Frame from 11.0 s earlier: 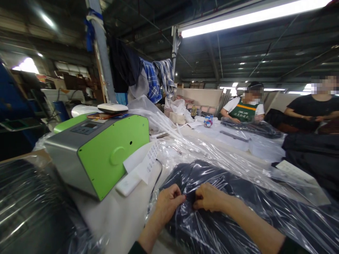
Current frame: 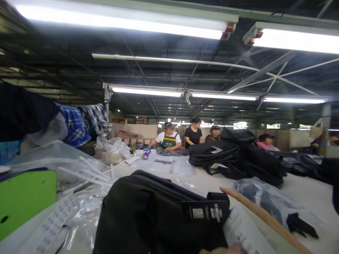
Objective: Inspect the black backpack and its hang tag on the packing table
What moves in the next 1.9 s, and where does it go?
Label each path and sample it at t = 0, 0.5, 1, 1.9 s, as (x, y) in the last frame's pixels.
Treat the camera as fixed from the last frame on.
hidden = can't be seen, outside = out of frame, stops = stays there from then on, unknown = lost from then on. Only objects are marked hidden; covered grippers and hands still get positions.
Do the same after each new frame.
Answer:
black backpack: hidden hidden (169, 216) (175, 222)

